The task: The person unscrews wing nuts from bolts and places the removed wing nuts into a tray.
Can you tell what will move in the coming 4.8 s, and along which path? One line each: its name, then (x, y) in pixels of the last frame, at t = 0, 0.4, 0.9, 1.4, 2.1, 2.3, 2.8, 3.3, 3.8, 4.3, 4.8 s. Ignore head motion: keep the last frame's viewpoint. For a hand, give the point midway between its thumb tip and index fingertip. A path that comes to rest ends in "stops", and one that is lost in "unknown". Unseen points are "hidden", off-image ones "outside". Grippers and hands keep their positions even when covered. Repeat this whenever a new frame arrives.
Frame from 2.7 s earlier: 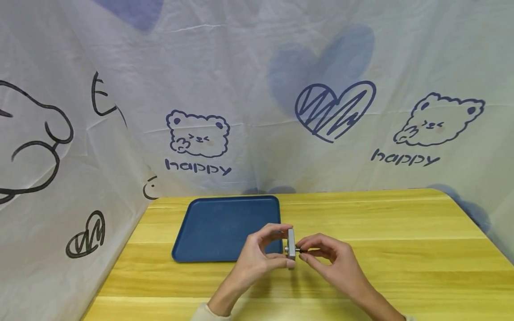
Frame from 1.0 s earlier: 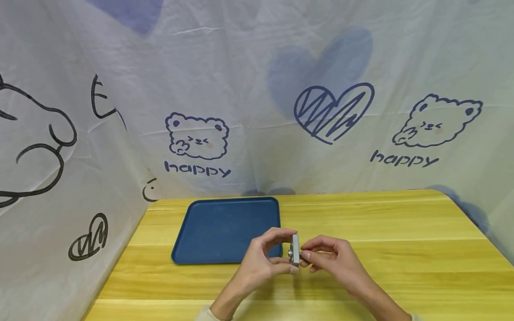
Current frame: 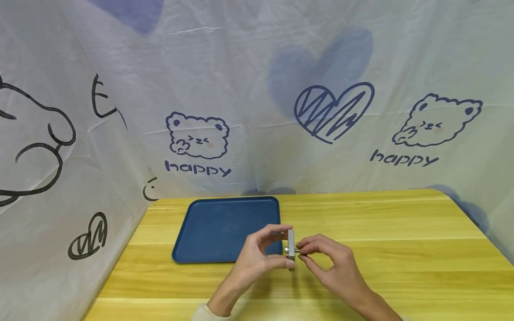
right hand: (295, 252) (297, 245) (298, 242) (298, 246) (298, 246) (297, 248) (298, 254) (297, 252) (297, 240) (298, 245) (299, 245)

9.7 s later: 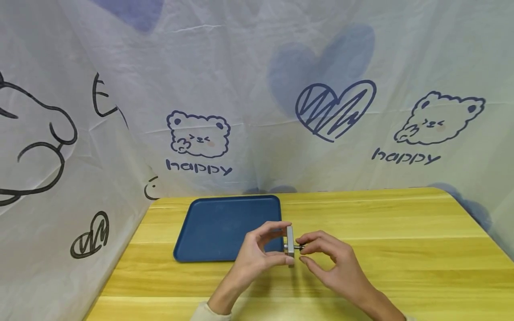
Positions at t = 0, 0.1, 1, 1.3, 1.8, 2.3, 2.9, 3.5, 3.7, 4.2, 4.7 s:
right hand: (297, 253) (298, 248) (301, 239) (300, 241) (300, 243) (300, 246) (298, 250) (303, 235) (302, 237) (301, 243) (299, 245)

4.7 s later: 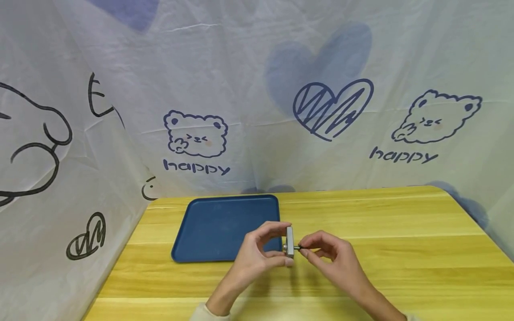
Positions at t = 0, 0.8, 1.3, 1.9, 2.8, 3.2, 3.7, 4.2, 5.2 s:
right hand: (298, 245) (297, 243) (299, 238) (298, 243) (296, 248) (295, 249) (301, 233) (297, 242) (296, 247)

